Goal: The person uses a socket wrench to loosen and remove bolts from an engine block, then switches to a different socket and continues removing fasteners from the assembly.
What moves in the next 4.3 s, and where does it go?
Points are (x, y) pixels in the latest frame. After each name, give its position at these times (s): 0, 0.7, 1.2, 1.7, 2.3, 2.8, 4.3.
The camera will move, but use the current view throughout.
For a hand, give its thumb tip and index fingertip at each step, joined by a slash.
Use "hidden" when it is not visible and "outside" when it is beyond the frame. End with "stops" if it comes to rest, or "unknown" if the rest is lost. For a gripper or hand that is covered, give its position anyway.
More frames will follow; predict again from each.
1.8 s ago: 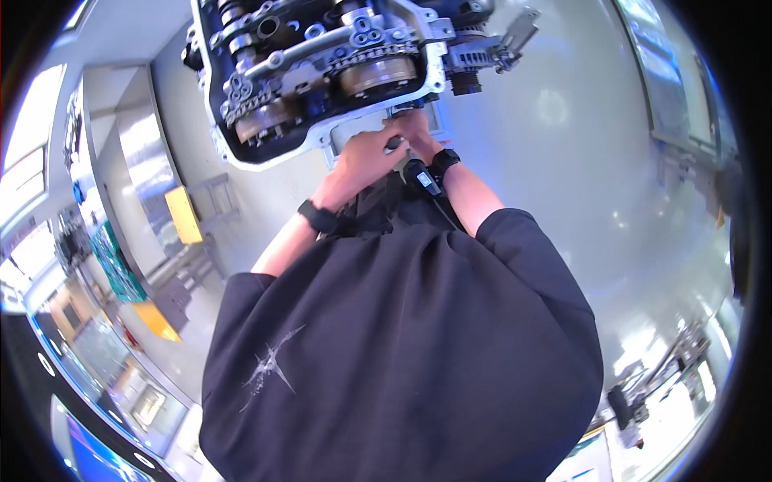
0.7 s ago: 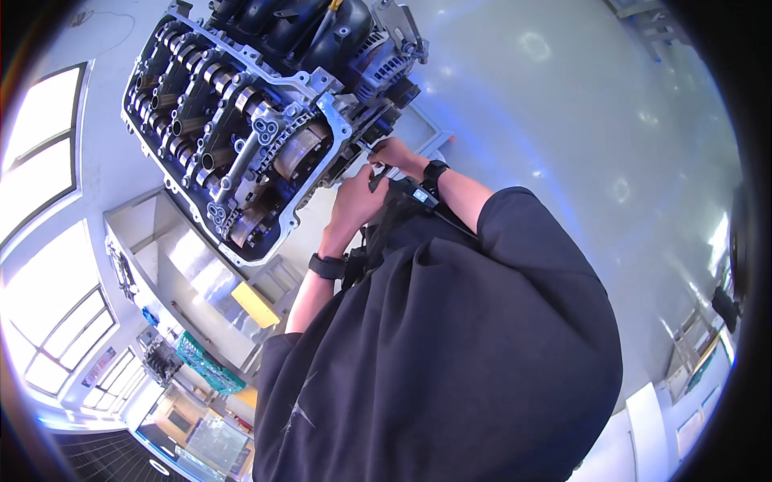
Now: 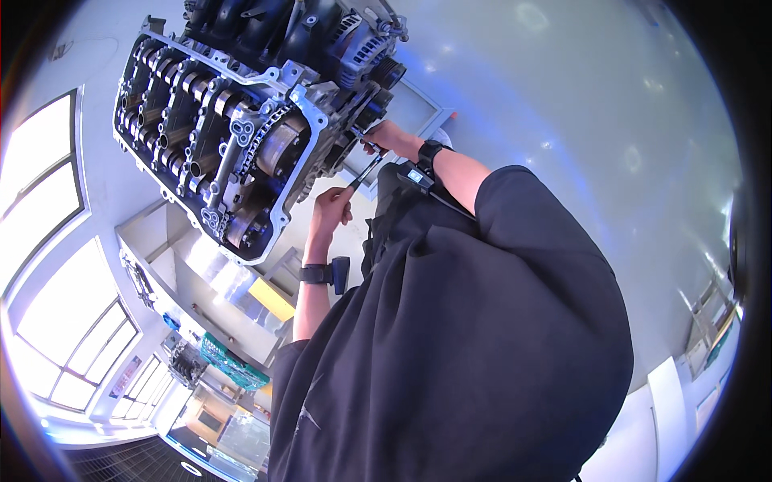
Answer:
ratchet socket wrench with black handle: (362, 176) (353, 177) (367, 169) (366, 179) (364, 191) (356, 224) (372, 314)
left hand: (349, 188)/(352, 192) (341, 192)/(338, 196) (371, 175)/(357, 190) (359, 189)/(354, 200) (357, 205)/(352, 211) (345, 240)/(353, 253) (368, 326)/(379, 330)
right hand: (363, 138)/(363, 144) (355, 142)/(352, 148) (357, 141)/(361, 144) (361, 146)/(368, 146) (359, 142)/(357, 148) (354, 130)/(348, 137) (383, 115)/(381, 122)

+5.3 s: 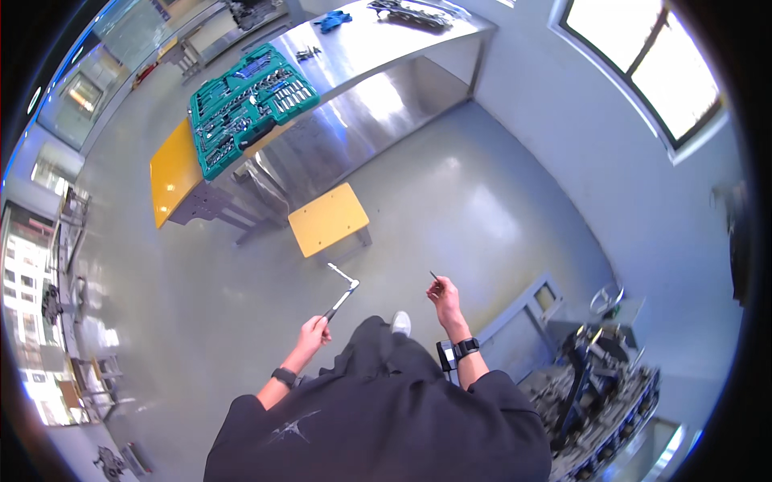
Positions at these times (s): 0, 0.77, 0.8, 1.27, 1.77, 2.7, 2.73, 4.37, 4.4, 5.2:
ratchet socket wrench with black handle: (340, 301) (315, 188) (315, 191) (319, 201) (337, 206) (356, 289) (356, 297) outside outside (485, 468)
long metal bolt: (435, 277) (349, 91) (347, 89) (312, 71) hidden hidden hidden hidden hidden hidden
left hand: (325, 320)/(330, 326) (317, 208)/(320, 205) (316, 208)/(318, 206) (332, 200)/(338, 200) (353, 205)/(357, 206) (373, 287)/(377, 289) (372, 293)/(378, 295) outside outside outside/(487, 481)
right hand: (441, 276)/(437, 282) (350, 93)/(353, 99) (347, 90)/(351, 96) (314, 69)/(321, 72) (310, 59)/(316, 64) (327, 307)/(333, 300) (326, 316)/(332, 307) (449, 476)/(441, 474) (450, 474)/(443, 472) (488, 458)/(485, 456)

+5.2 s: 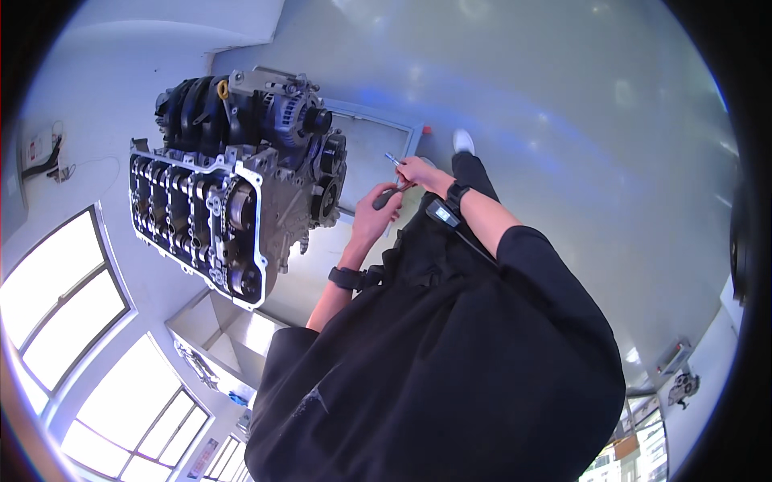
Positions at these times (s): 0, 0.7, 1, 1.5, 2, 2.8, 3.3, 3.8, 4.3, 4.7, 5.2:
ratchet socket wrench with black handle: (391, 193) (366, 168) (366, 169) (362, 170) (360, 174) (364, 175) (362, 183) (367, 181) (366, 180) (371, 164) (364, 177)
left hand: (398, 194)/(398, 188) (366, 172)/(372, 179) (362, 169)/(369, 179) (355, 168)/(361, 181) (354, 174)/(352, 190) (361, 179)/(354, 187) (359, 190)/(353, 199) (366, 195)/(361, 202) (366, 197)/(362, 203) (376, 160)/(365, 172) (363, 183)/(357, 189)
right hand: (396, 165)/(395, 174) (353, 144)/(354, 148) (356, 150)/(358, 154) (356, 153)/(356, 158) stops

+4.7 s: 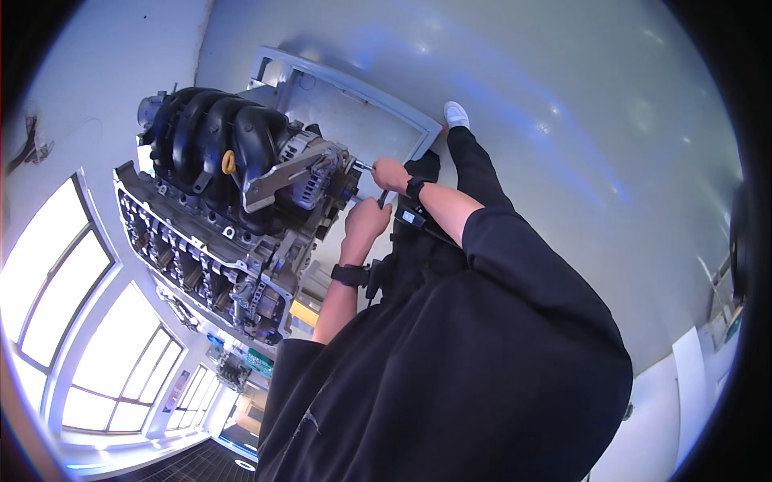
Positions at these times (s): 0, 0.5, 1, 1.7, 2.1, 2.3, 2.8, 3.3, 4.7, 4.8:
left hand: (389, 208)/(375, 210) (371, 221)/(364, 222) (372, 221)/(368, 225) (386, 209)/(373, 212) (373, 224)/(367, 226) (373, 219)/(368, 222) (375, 211)/(365, 210) (379, 220)/(373, 222) (383, 202)/(379, 218) (390, 204)/(387, 218)

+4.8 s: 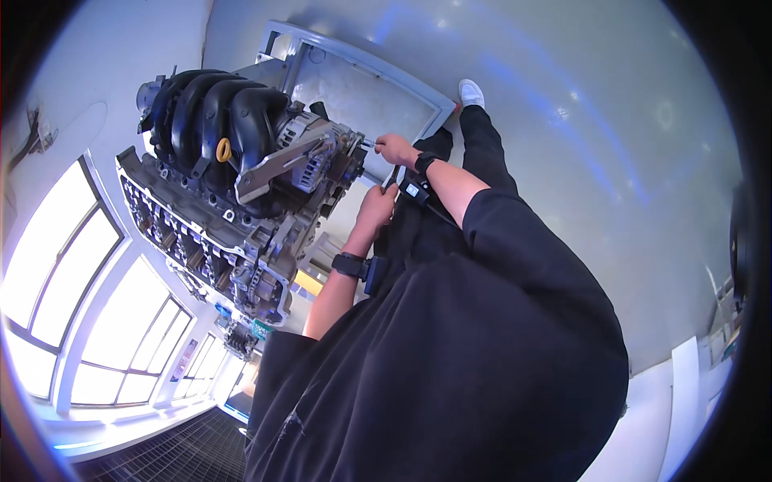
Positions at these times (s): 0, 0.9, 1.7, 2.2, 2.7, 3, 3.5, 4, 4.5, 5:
ratchet socket wrench with black handle: (393, 176) (392, 171) (382, 176) (393, 174) (390, 183) (384, 186) (396, 171) (394, 182) (379, 184) (387, 178)
left hand: (394, 184)/(391, 199) (391, 177)/(386, 191) (391, 174)/(381, 175) (395, 186)/(384, 191) (392, 198)/(381, 205) (384, 202)/(372, 210) (399, 194)/(389, 193) (394, 203)/(387, 198) (373, 208)/(365, 207) (387, 190)/(375, 197)

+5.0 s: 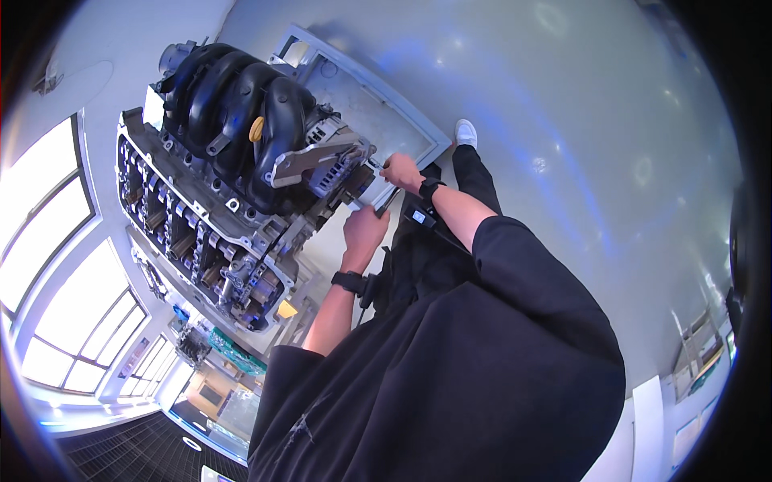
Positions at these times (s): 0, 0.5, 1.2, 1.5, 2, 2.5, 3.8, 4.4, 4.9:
left hand: (388, 212)/(374, 217) (384, 219)/(375, 230) (382, 223)/(368, 228) (379, 221)/(365, 225) (384, 213)/(372, 211) (369, 229)/(364, 227) (395, 211)/(382, 212) (376, 223)/(367, 231) (403, 207)/(395, 223)

